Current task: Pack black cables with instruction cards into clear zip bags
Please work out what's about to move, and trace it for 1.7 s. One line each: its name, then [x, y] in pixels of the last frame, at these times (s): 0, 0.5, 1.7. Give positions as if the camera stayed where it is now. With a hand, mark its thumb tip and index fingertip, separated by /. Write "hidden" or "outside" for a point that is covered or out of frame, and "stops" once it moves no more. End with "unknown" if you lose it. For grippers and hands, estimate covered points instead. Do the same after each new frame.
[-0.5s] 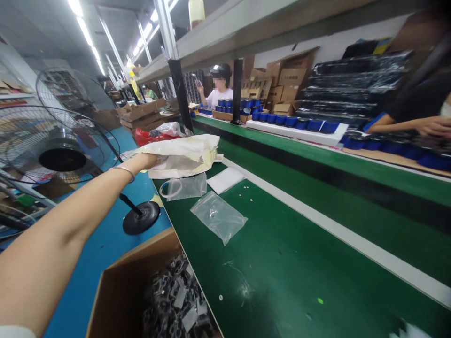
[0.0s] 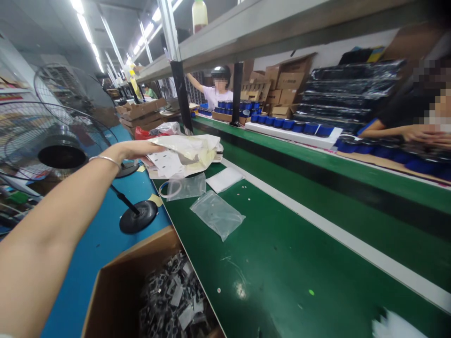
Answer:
stack of white instruction cards: [165, 163] outside outside
left hand: [165, 149]/[169, 154] [291, 298]/[287, 291] unknown

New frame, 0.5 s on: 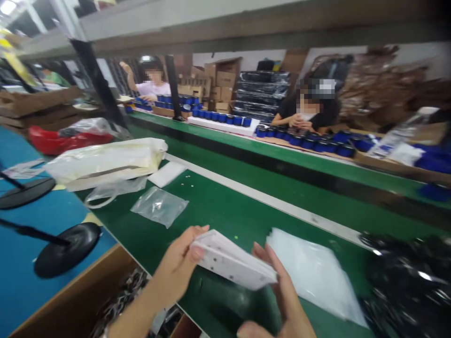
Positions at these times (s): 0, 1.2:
stack of white instruction cards: [233, 260] [259, 302]
left hand: [201, 241]/[211, 243] [238, 324]/[268, 333]
right hand: [247, 303]/[258, 256] [267, 307]/[251, 299]

